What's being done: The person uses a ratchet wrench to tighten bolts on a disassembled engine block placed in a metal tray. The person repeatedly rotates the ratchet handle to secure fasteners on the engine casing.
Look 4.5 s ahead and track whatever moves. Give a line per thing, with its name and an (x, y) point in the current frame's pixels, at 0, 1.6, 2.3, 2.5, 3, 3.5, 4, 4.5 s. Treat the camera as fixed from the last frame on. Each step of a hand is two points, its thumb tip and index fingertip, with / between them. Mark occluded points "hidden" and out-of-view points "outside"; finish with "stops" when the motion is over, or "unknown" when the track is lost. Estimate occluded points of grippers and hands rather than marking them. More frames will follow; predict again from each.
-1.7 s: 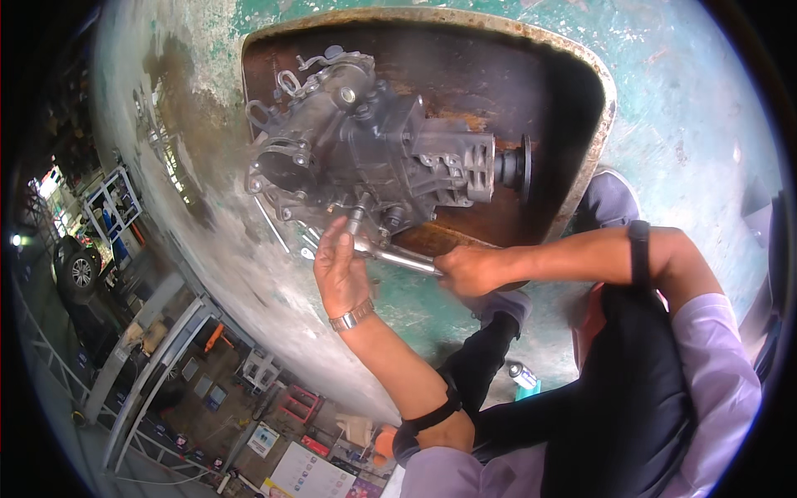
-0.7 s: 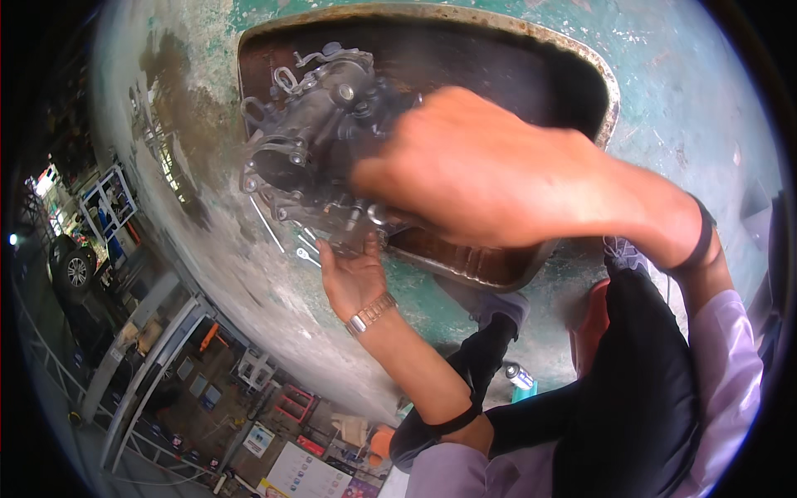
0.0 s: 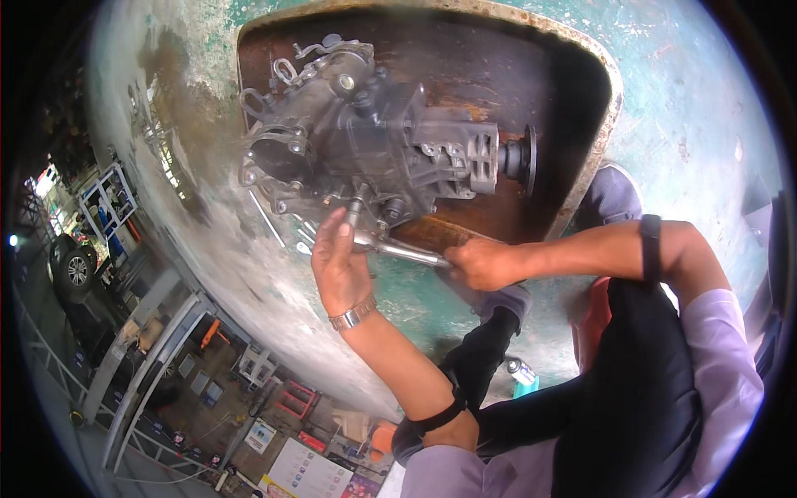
chrome ratchet wrench with socket: (411, 253) (355, 180) (412, 251) (415, 251) (414, 231) (369, 184) (406, 254) (412, 261)
left hand: (339, 223)/(341, 209) (316, 229)/(331, 212) (332, 230)/(343, 220) (324, 234)/(339, 221) (319, 236)/(337, 222) (313, 232)/(334, 214) (338, 223)/(343, 211) (323, 237)/(337, 222)
right hand: (452, 277)/(460, 266) (364, 140)/(357, 122) (454, 270)/(457, 259) (466, 269)/(470, 258) (472, 238)/(474, 219) (375, 139)/(384, 125) (439, 278)/(449, 272) (461, 282)/(466, 274)

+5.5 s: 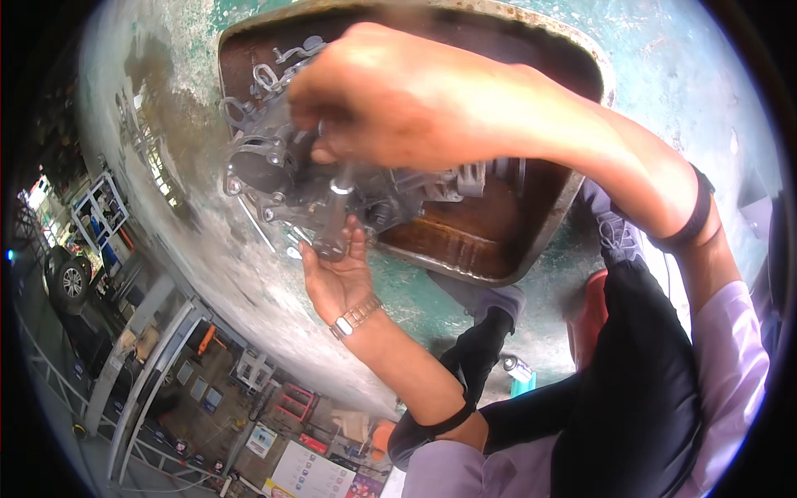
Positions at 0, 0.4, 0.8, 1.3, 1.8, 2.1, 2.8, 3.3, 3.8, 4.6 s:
chrome ratchet wrench with socket: (340, 190) (314, 186) (311, 181) (314, 184) (328, 180) (348, 183) (413, 242) (406, 258) (403, 227) (371, 186)
left hand: (298, 243)/(317, 222) (297, 247)/(323, 219) (298, 251)/(325, 220) (299, 254)/(325, 216) (297, 259)/(327, 215) (292, 257)/(328, 213) (292, 241)/(328, 209) (315, 234)/(330, 220) (305, 234)/(325, 221) (290, 229)/(328, 214)
right hand: (332, 143)/(328, 123) (278, 127)/(280, 115) (263, 118)/(271, 104) (281, 126)/(295, 107) (315, 100)/(323, 104) (329, 109)/(348, 109) (459, 261)/(465, 243) (452, 276)/(457, 260) (460, 226)/(447, 206) (417, 145)/(428, 137)

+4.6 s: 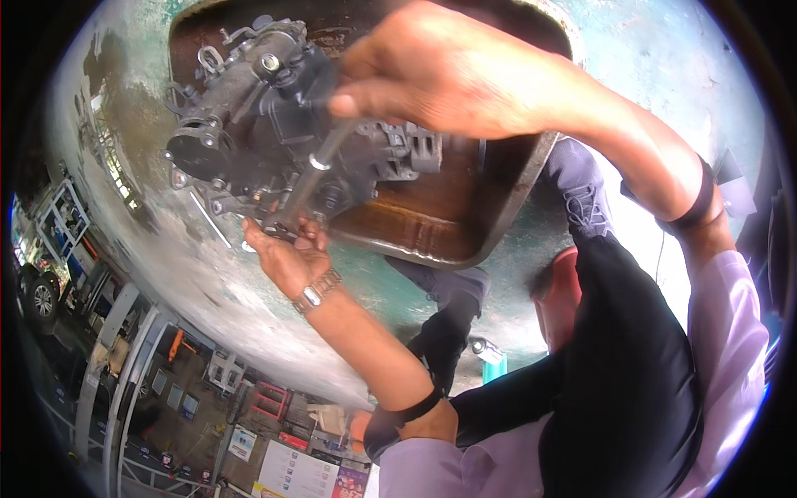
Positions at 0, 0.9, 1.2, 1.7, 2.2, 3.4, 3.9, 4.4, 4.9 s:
chrome ratchet wrench with socket: (316, 167) (363, 237) (367, 245) (274, 192) (319, 175) (364, 239) (288, 199) (252, 159) (356, 242)
left hand: (237, 221)/(277, 202) (244, 213)/(274, 203) (248, 220)/(277, 209) (251, 221)/(276, 210) (243, 220)/(275, 210) (247, 229)/(275, 216) (240, 234)/(273, 214) (239, 231)/(272, 210) (246, 203)/(278, 199)
right hand: (361, 111)/(375, 104) (427, 256)/(431, 240) (430, 262)/(431, 244) (260, 140)/(252, 128) (389, 137)/(393, 139) (420, 256)/(420, 238) (294, 141)/(290, 120) (237, 82)/(250, 78) (428, 272)/(439, 260)

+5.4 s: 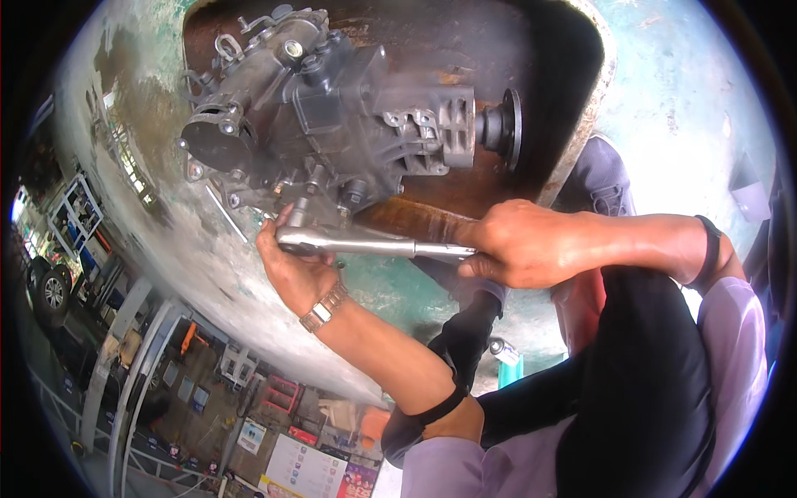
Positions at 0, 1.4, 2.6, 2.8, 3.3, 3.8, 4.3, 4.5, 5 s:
chrome ratchet wrench with socket: (386, 247) (268, 144) (282, 161) (279, 151) (374, 238) (390, 237) (350, 196) (292, 173) (291, 150)
left hand: (258, 223)/(284, 207) (251, 235)/(296, 210) (251, 227)/(298, 202) (251, 228)/(299, 202) (257, 203)/(298, 197) (283, 219)/(294, 206) (272, 216)/(297, 206) (267, 222)/(299, 209) (247, 237)/(296, 210)
right hand: (474, 268)/(480, 250) (249, 43)/(270, 33) (275, 57)/(296, 54) (273, 46)/(313, 44) (429, 264)/(434, 247) (447, 248)/(449, 232) (399, 168)/(392, 134) (260, 113)/(267, 82) (280, 51)/(317, 46)

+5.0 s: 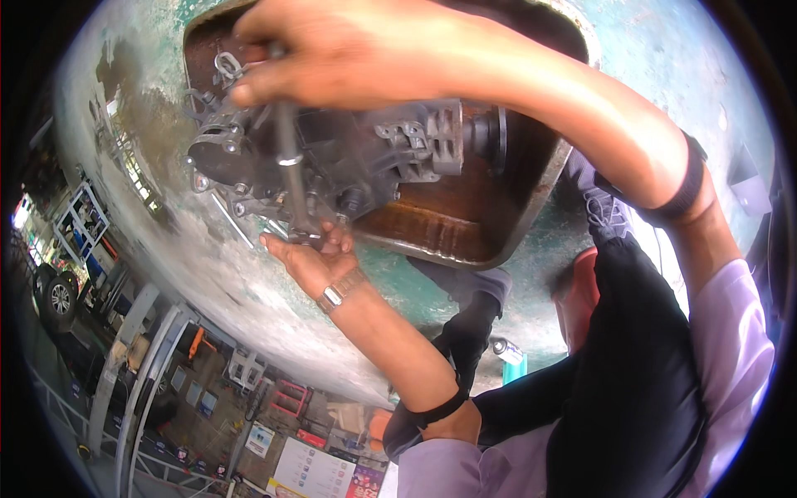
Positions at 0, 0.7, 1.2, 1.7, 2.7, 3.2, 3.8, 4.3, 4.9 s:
chrome ratchet wrench with socket: (290, 163) (369, 246) (385, 238) (316, 192) (254, 171) (275, 172) (371, 246) (393, 242) (318, 192)
left hand: (253, 243)/(298, 217) (261, 214)/(294, 206) (263, 229)/(294, 216) (271, 231)/(306, 210) (264, 240)/(301, 217) (251, 231)/(292, 210) (268, 207)/(297, 208) (269, 228)/(297, 217) (264, 227)/(302, 206)
right hand: (273, 82)/(306, 71) (427, 272)/(428, 257) (451, 249)/(445, 229) (288, 152)/(288, 120) (184, 123)/(193, 106) (224, 104)/(238, 95) (444, 266)/(444, 259) (469, 250)/(466, 232) (310, 150)/(304, 114)

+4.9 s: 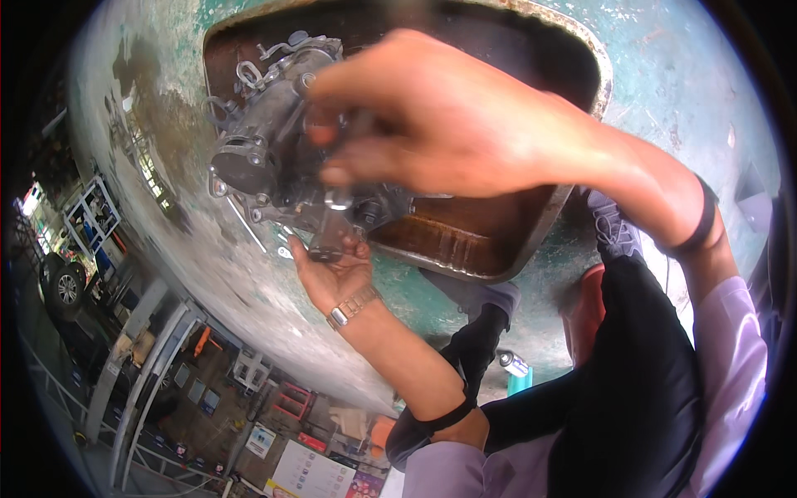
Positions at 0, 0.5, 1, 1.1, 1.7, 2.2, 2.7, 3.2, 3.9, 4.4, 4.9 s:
chrome ratchet wrench with socket: (337, 204) (310, 175) (400, 251) (390, 259) (402, 240) (301, 199) (277, 179) (323, 175) (391, 254) (404, 228) (294, 193)
left hand: (281, 235)/(318, 215) (275, 232)/(312, 216) (296, 211)/(318, 211) (304, 213)/(317, 212) (280, 234)/(315, 222) (279, 236)/(315, 225) (281, 244)/(318, 226) (269, 237)/(312, 221) (289, 218)/(316, 214) (278, 241)/(315, 222) (283, 242)/(317, 223)
right hand: (335, 169)/(330, 133) (278, 117)/(308, 93) (463, 269)/(466, 256) (455, 279)/(460, 275) (458, 247)/(443, 226) (272, 160)/(277, 122) (221, 132)/(235, 102) (324, 117)/(345, 96) (453, 280)/(459, 268) (465, 229)/(453, 203) (254, 152)/(259, 115)

